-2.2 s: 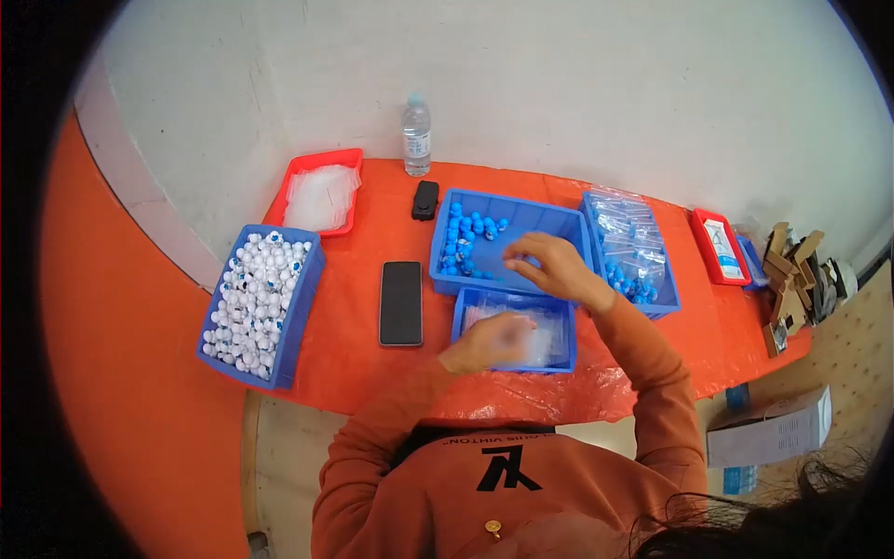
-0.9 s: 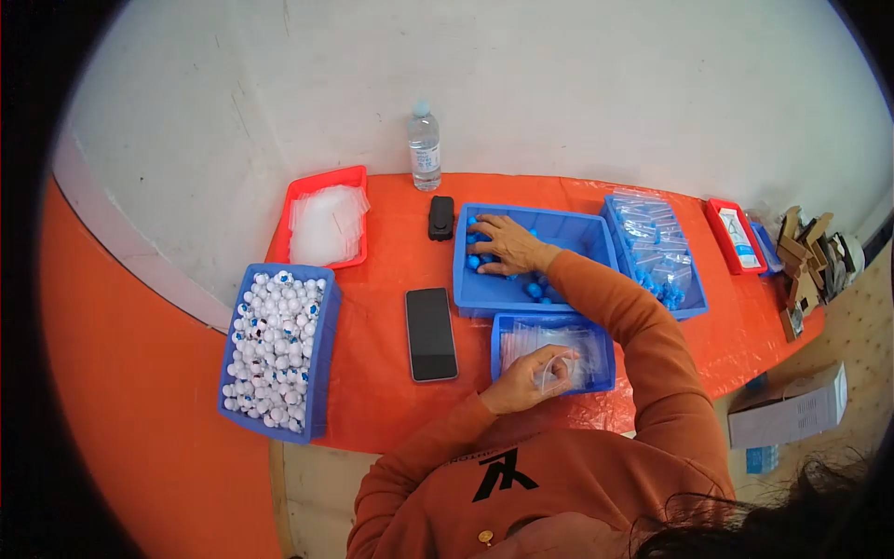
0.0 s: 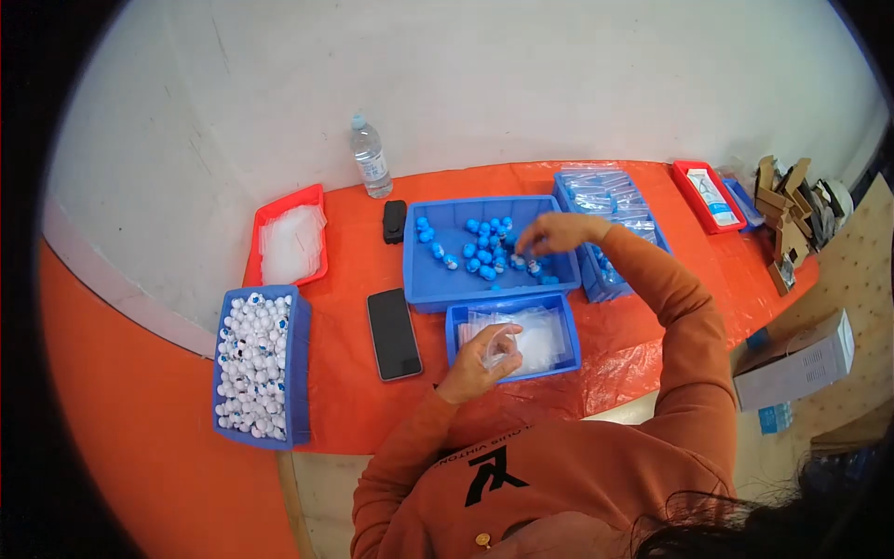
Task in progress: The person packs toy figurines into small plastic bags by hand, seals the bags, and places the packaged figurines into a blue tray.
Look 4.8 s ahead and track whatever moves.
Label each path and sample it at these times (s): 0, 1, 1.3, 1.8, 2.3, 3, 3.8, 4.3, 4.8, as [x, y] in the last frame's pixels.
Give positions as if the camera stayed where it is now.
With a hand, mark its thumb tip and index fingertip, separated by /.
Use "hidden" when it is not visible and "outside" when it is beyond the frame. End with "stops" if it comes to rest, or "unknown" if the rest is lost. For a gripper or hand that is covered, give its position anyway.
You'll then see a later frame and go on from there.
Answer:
small clear zip bag: [499, 349] [498, 330] [504, 327] stops
blue toy figurines: [528, 253] [521, 288] [515, 309] [506, 318] [506, 322] hidden hidden hidden hidden
blue toy figurines: hidden hidden hidden hidden [531, 255] [506, 323] [506, 328] hidden hidden
blue toy figurines: hidden hidden hidden hidden hidden hidden [503, 266] [513, 331] [501, 331]
left hand: [519, 363]/[520, 330] [517, 340]/[510, 316] [522, 337]/[517, 316] [518, 335]/[518, 323] [519, 333]/[520, 315] [524, 342]/[529, 333] stops
right hand: [537, 252]/[524, 255] [530, 288]/[520, 281] [518, 302]/[515, 300] [528, 239]/[532, 234] [530, 267]/[527, 256] [518, 329]/[509, 319] [510, 273]/[502, 262] [525, 339]/[513, 328] [523, 251]/[516, 244]

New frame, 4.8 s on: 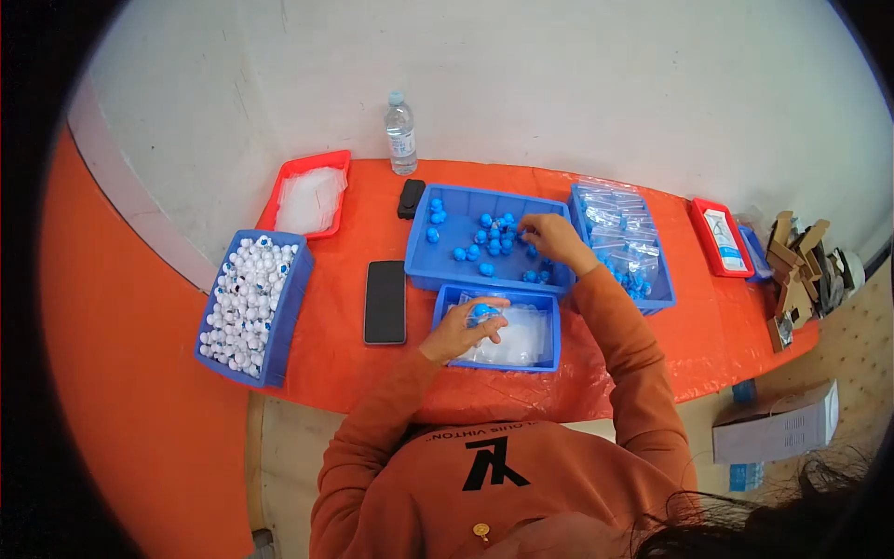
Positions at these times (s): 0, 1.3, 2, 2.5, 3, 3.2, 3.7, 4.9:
small clear zip bag: [485, 314] [480, 304] [489, 281] [465, 251] [471, 249] [475, 252] [464, 258] [493, 282]
blue toy figurines: [527, 235] [486, 300] hidden hidden hidden hidden hidden hidden
left hand: [500, 326]/[506, 306] [495, 321]/[495, 287] [496, 322]/[495, 277] [466, 278]/[471, 252] [465, 286]/[465, 258] [468, 284]/[467, 255] [475, 291]/[470, 263] [486, 312]/[489, 286]
right hand: [521, 241]/[516, 234] [512, 306]/[510, 300] [520, 263]/[520, 259] [501, 268]/[500, 258] [495, 283]/[497, 267] [493, 282]/[494, 267] [490, 286]/[492, 276] [514, 267]/[516, 278]

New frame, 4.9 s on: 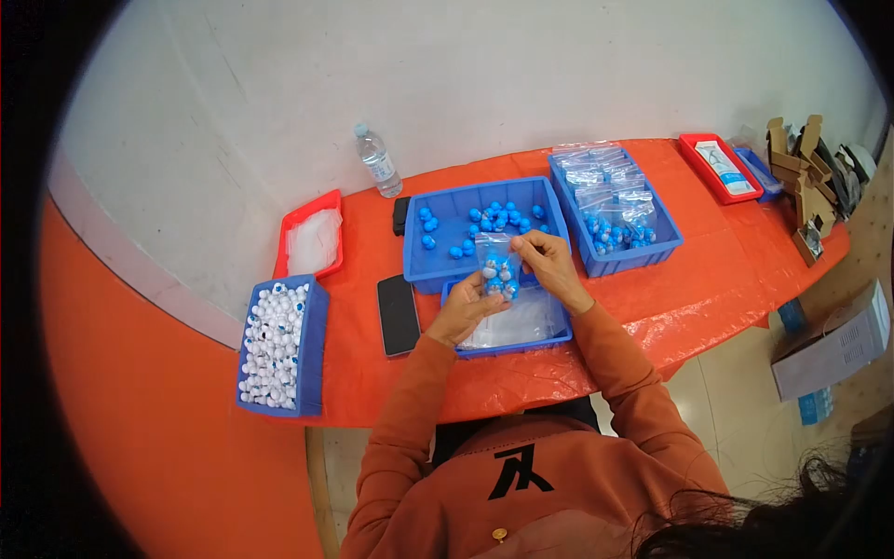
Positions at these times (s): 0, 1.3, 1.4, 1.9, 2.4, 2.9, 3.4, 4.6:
small clear zip bag: [499, 266] [472, 259] [471, 258] [475, 258] [479, 263] [491, 280] [498, 288] [501, 280]
left hand: [501, 297]/[499, 271] [473, 276]/[481, 258] [472, 273]/[482, 257] [469, 264]/[484, 249] [481, 276]/[486, 266] [501, 294]/[504, 281] [506, 297]/[508, 283] [511, 309]/[508, 284]
right hand: [512, 245]/[519, 255] [768, 387]/[728, 404] [758, 370]/[706, 373] [514, 270]/[519, 259] [506, 283]/[508, 271] [509, 274]/[508, 260] [513, 272]/[508, 259] [526, 257]/[527, 254]

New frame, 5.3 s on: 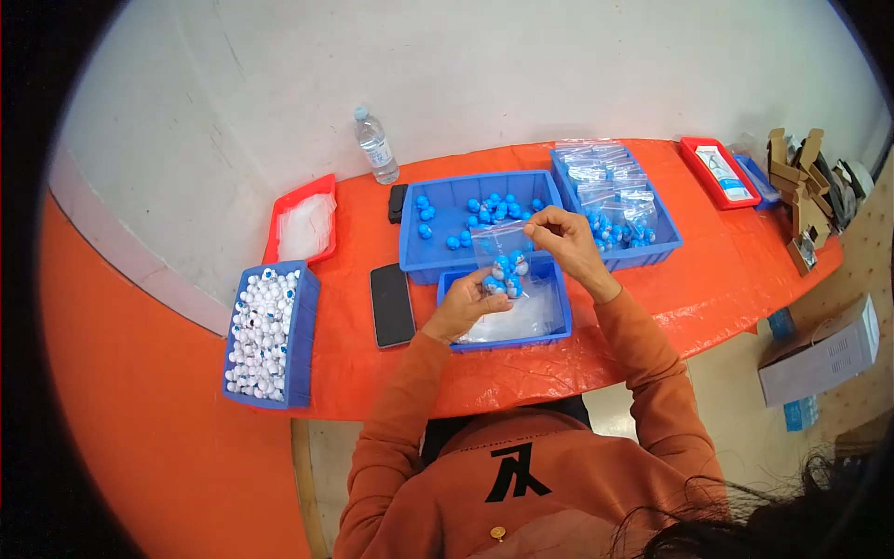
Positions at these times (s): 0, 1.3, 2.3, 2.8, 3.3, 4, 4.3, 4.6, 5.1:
small clear zip bag: [501, 260] [574, 248] [600, 227] [609, 232] stops
small clear zip bag: hidden hidden [505, 305] [496, 306] [493, 297] [481, 274] [489, 279] stops
left hand: [507, 302]/[507, 271] [484, 275]/[479, 273] [479, 317]/[485, 299] [488, 308]/[486, 295] [486, 291]/[484, 288] [496, 291]/[489, 277] [504, 293]/[500, 285] [500, 292]/[499, 288] [499, 293]/[498, 294]
right hand: [528, 231]/[527, 232] [605, 232]/[605, 233] [598, 217]/[596, 215] [512, 303]/[509, 296] [506, 293]/[502, 286] [516, 275]/[519, 275] [505, 295]/[510, 294] stops

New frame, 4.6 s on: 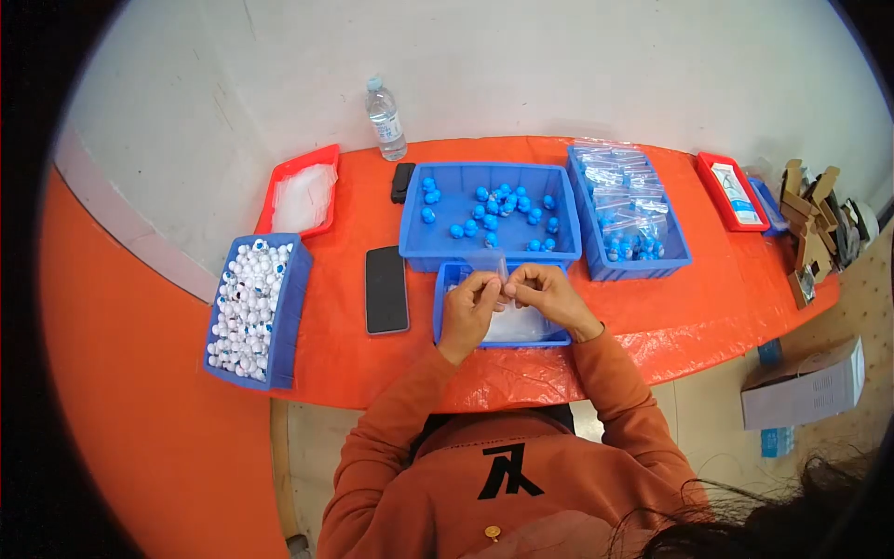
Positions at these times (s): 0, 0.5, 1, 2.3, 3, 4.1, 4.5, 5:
small clear zip bag: [492, 271] [493, 271] [475, 282] [491, 291] [499, 338] [500, 314] [501, 291] [493, 284]
left hand: [501, 288]/[500, 283] [500, 289]/[498, 290] [500, 290]/[492, 296] [484, 289]/[471, 300] [484, 335]/[470, 334] [522, 326]/[523, 259] [514, 316]/[517, 270] [509, 301]/[509, 258]
right hand: [508, 294]/[512, 293] [511, 294]/[512, 292] [510, 289]/[510, 284] [514, 294]/[509, 291] [520, 350]/[517, 345] [511, 320]/[509, 314] [519, 241]/[514, 239] [524, 215]/[512, 203]

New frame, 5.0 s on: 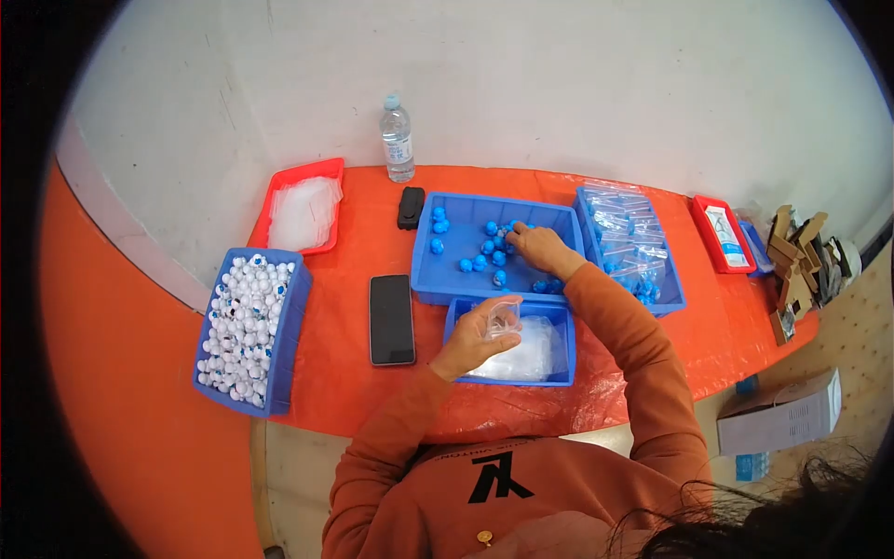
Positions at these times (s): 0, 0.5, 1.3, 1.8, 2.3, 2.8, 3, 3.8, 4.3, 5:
small clear zip bag: [501, 323] [506, 329] [505, 326] [498, 314] [493, 317] [496, 325] [501, 308] [506, 300] [510, 317] [496, 303]
blue toy figurines: [511, 236] [511, 306] [502, 321] [494, 307] [492, 317] [489, 327] [507, 317] [514, 319] [514, 334] [504, 321]
blue toy figurines: [437, 246] [437, 246] [441, 246] [481, 252] [493, 310] [491, 318] [499, 308] [501, 323] [494, 336] [484, 323]
left hand: [517, 340]/[519, 299] [516, 342]/[522, 322] [518, 337]/[525, 312] [513, 323]/[508, 294] [509, 326]/[497, 291] [514, 342]/[509, 295] [510, 347]/[514, 298] [508, 327]/[514, 296] [512, 343]/[522, 317] [507, 330]/[513, 300]
right hand: [526, 250]/[515, 238] [521, 315]/[509, 303] [446, 249]/[437, 240] [486, 256]/[482, 248] [496, 311]/[499, 304] [517, 323]/[518, 317] [517, 308]/[520, 303] [527, 289]/[524, 285] [532, 252]/[526, 246] [477, 255]/[467, 246]

